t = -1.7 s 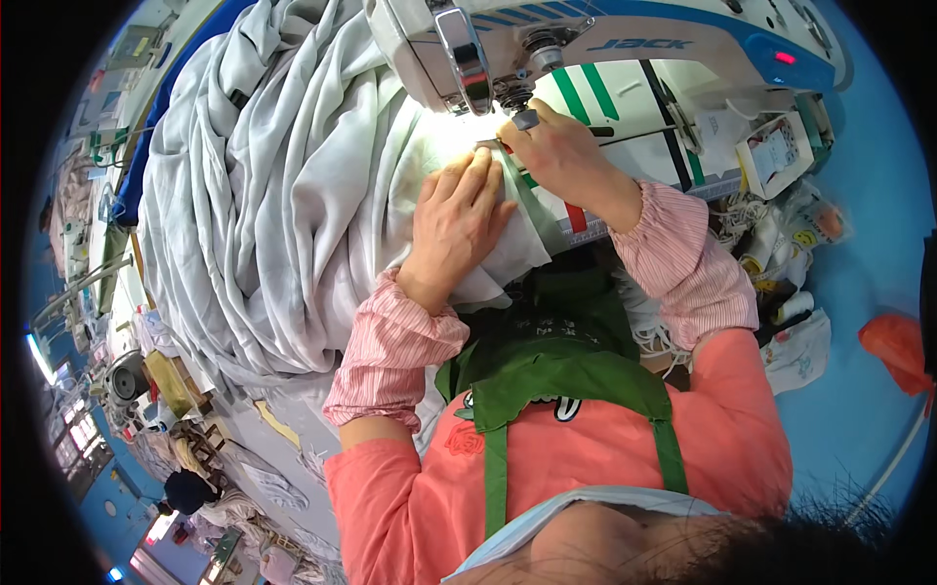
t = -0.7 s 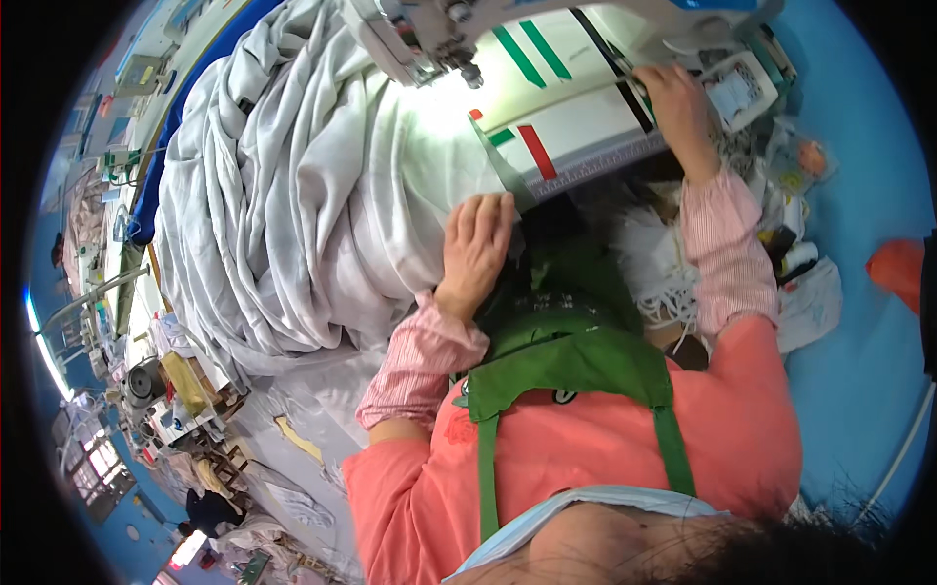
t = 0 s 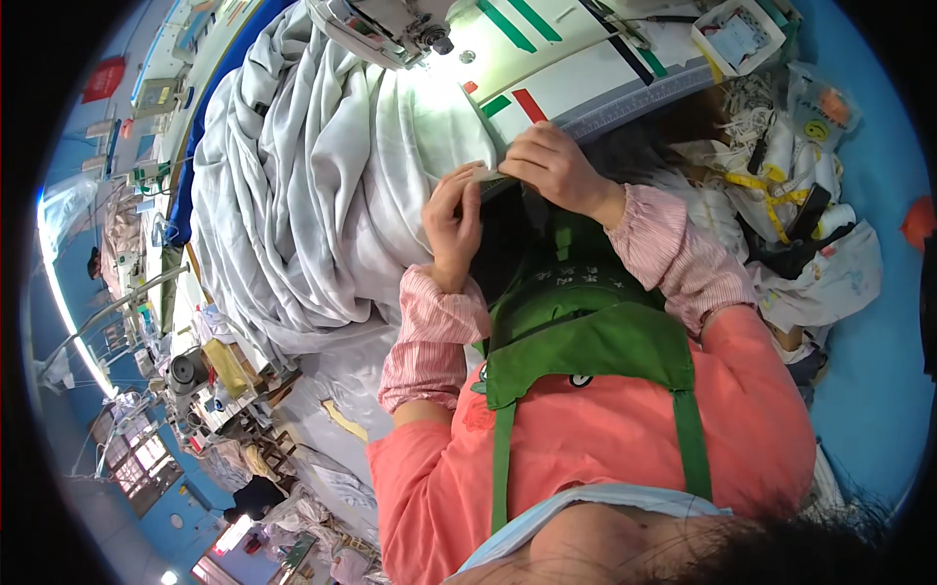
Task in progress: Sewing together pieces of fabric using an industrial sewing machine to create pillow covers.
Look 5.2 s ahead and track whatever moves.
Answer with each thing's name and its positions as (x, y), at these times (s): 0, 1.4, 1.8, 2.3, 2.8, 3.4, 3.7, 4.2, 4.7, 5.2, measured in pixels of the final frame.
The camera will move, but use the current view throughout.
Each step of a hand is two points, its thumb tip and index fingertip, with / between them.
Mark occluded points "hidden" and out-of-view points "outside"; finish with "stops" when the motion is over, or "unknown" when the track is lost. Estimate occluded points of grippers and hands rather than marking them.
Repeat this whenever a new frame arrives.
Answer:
large pale grey and green fabric cover: (337, 183) (325, 174) (312, 176) (309, 172) (307, 172) (299, 172) (296, 175) (312, 172) stops
left hand: (475, 183)/(480, 178) (459, 133)/(458, 110) (441, 116)/(441, 102) (431, 124)/(447, 109) (431, 128)/(449, 111) (409, 99)/(425, 84) (404, 98)/(421, 81) (458, 115)/(446, 93) (460, 114)/(436, 89) (462, 116)/(444, 87)
right hand: (522, 173)/(510, 165) (494, 157)/(488, 146) (474, 133)/(464, 125) (478, 145)/(471, 123) (484, 112)/(465, 109) (474, 88)/(458, 83) (476, 92)/(462, 84) (500, 182)/(490, 176) (509, 179)/(508, 168) (507, 187)/(507, 180)

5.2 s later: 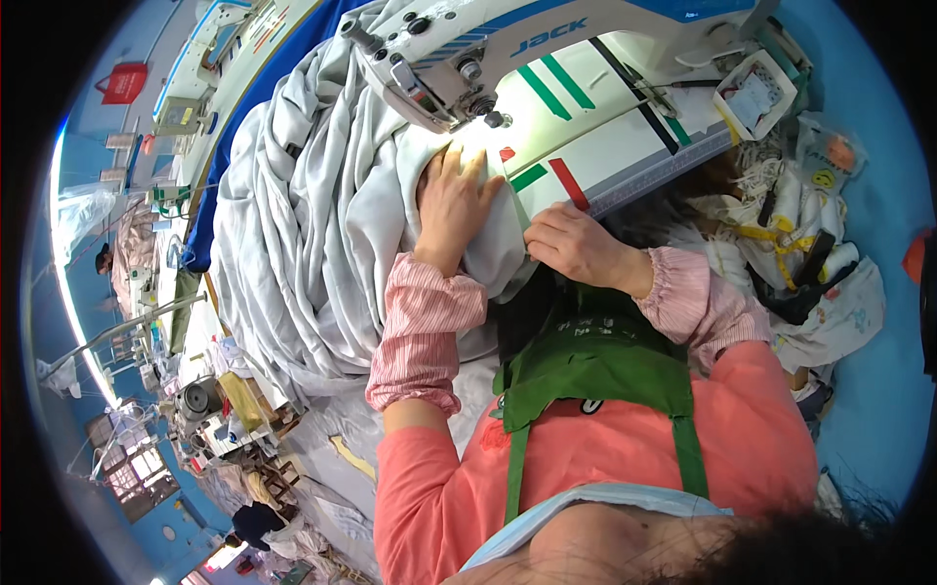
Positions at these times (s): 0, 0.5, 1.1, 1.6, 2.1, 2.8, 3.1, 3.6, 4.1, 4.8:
narrow white fabric tie: hidden hidden (546, 113) (531, 123) (509, 147) (506, 170) (469, 197) (340, 274) (490, 151) (491, 146)
narrow white fabric tie: hidden hidden hidden hidden hidden (519, 158) (599, 155) hidden hidden hidden
left hand: (497, 179)/(480, 148) (497, 180)/(480, 150) (531, 134)/(514, 129) (528, 121)/(538, 129) (516, 154)/(522, 155) (528, 183)/(532, 181) (472, 196)/(480, 196) (406, 214)/(413, 200) (469, 167)/(475, 154) (457, 166)/(460, 157)
right hand: (541, 253)/(541, 246) (539, 25)/(546, 28) (565, 116)/(570, 114) (559, 131)/(557, 122) (553, 161)/(549, 159) (538, 181)/(538, 185) (551, 159)/(550, 171) (573, 53)/(578, 34) (519, 149)/(517, 146) (520, 153)/(528, 112)

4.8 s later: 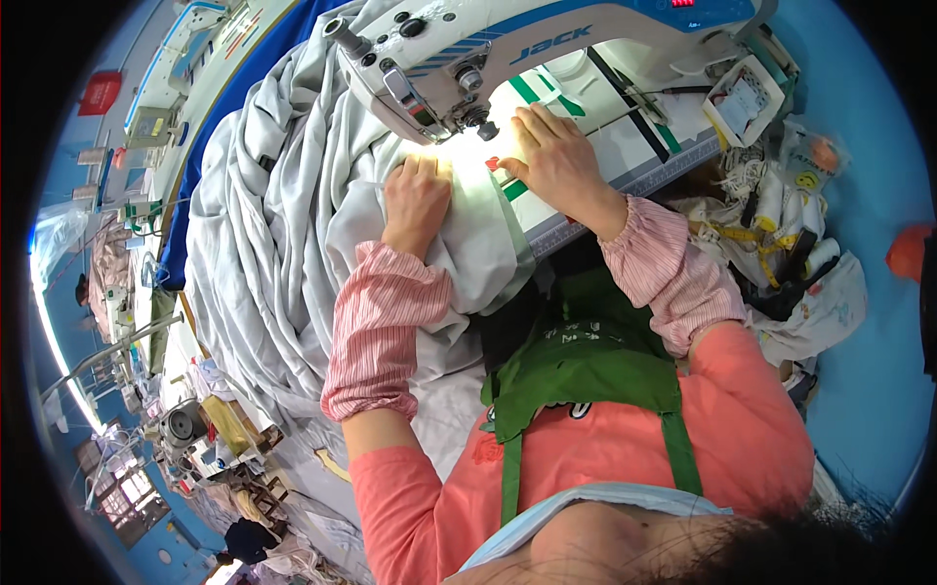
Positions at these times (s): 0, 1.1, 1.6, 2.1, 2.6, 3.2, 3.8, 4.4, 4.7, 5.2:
large pale grey and green fabric cover: (319, 219) (317, 223) (314, 224) (320, 235) (354, 266) (391, 338) (401, 331) stops
narrow white fabric tie: (476, 155) (458, 144) (459, 141) (431, 169) hidden hidden hidden hidden hidden hidden
left hand: (440, 177)/(442, 166) (433, 172)/(433, 169) (439, 177)/(440, 170) (434, 212)/(435, 187) (293, 328)/(283, 327) (560, 468)/(575, 463) (581, 476)/(596, 472) (571, 489)/(581, 484) (579, 509)/(601, 500) (600, 499)/(615, 488)
right hand: (506, 161)/(515, 119) (487, 138)/(492, 112) (483, 127)/(486, 123) (537, 299)/(527, 270) (492, 452)/(468, 432) (603, 493)/(590, 491) (613, 497)/(604, 493) (616, 496)/(606, 492) (615, 501)/(607, 498) (626, 485)/(625, 478)

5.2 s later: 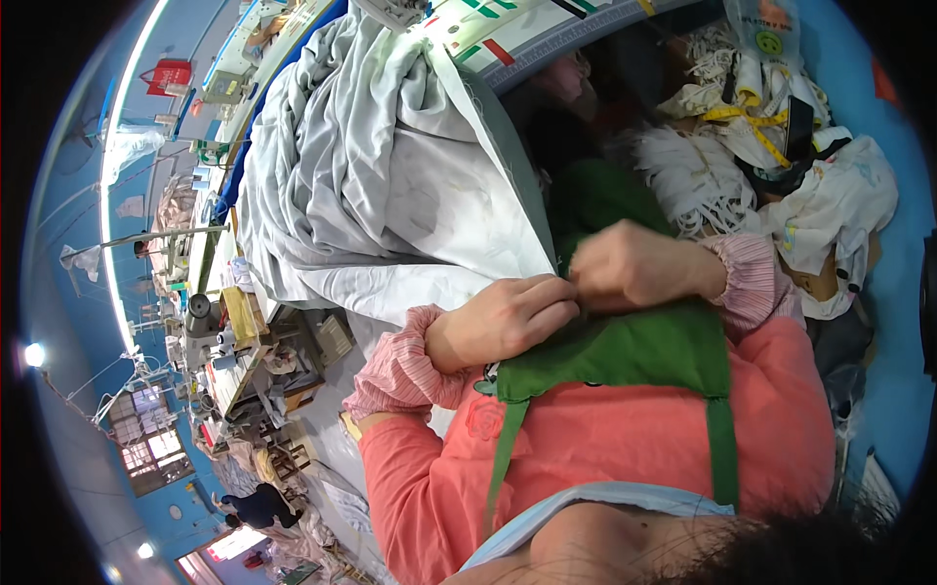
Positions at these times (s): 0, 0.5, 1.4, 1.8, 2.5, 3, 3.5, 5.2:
large pale grey and green fabric cover: (381, 173) (359, 156) (356, 131) (355, 122) (356, 115) (351, 116) (349, 111) (375, 206)
left hand: (550, 330)/(569, 309) (519, 241)/(533, 235) (452, 87)/(445, 69) (434, 71)/(430, 57) (400, 49)/(391, 37) (427, 82)/(399, 63) (408, 58)/(390, 45) (418, 269)/(397, 262)
right hand: (585, 306)/(582, 294) (543, 262)/(531, 256) (570, 244)/(572, 240) (557, 213)/(555, 207) (522, 154)/(518, 145) (491, 110)/(483, 103) (463, 75)/(456, 72) (423, 242)/(426, 243)

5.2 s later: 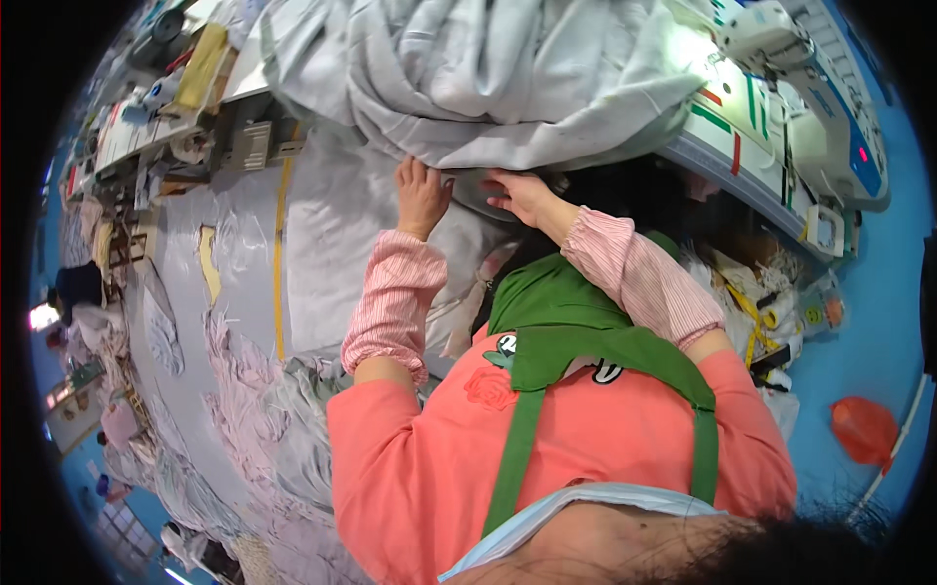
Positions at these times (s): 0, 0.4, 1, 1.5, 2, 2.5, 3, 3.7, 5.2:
large pale grey and green fabric cover: (476, 88) (480, 50) (420, 126) (427, 118) (421, 92) (482, 25) (471, 57) (469, 65) (474, 81)
left hand: (447, 181)/(437, 158) (407, 102)/(411, 76) (252, 525)/(228, 483) (219, 476)/(217, 448) (136, 423)/(140, 393) (490, 52)/(508, 19) (584, 244)/(602, 238) (603, 48)/(606, 16) outside
right hand: (489, 171)/(485, 170) (614, 97)/(590, 93) (562, 253)/(564, 234) (599, 241)/(587, 235) (699, 175)/(708, 167) (738, 311)/(747, 312) (613, 309)/(618, 305) (641, 264)/(648, 260) (702, 127)/(708, 120)

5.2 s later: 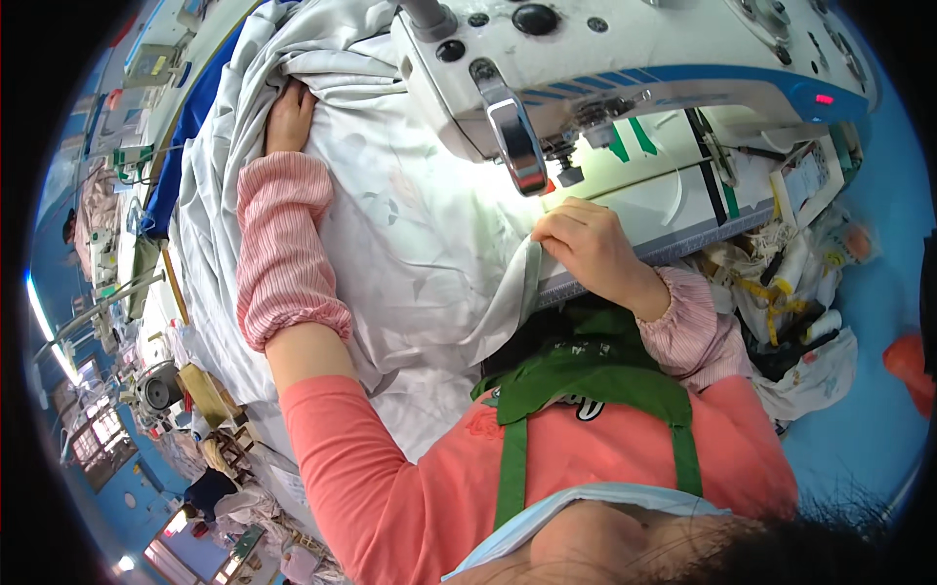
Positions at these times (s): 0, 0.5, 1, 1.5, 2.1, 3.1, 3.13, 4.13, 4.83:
large pale grey and green fabric cover: (381, 219) (377, 208) (363, 221) (363, 221) (342, 259) (364, 196) (359, 197) (340, 212) (354, 191)
left hand: (312, 87)/(304, 73) (287, 58)/(285, 51) (408, 301)/(406, 296) (417, 373)/(408, 366) (278, 451)/(269, 432) (354, 272)/(340, 225) (342, 281)/(333, 237) (301, 358)/(303, 338) (272, 281)/(268, 268)
right hand: (544, 241)/(542, 233) (522, 183)/(537, 182) (571, 362)/(564, 352) (519, 413)/(510, 410) (510, 430)/(500, 426) (497, 294)/(492, 275) (499, 294)/(493, 275) (360, 386)/(352, 398) (491, 326)/(476, 324)

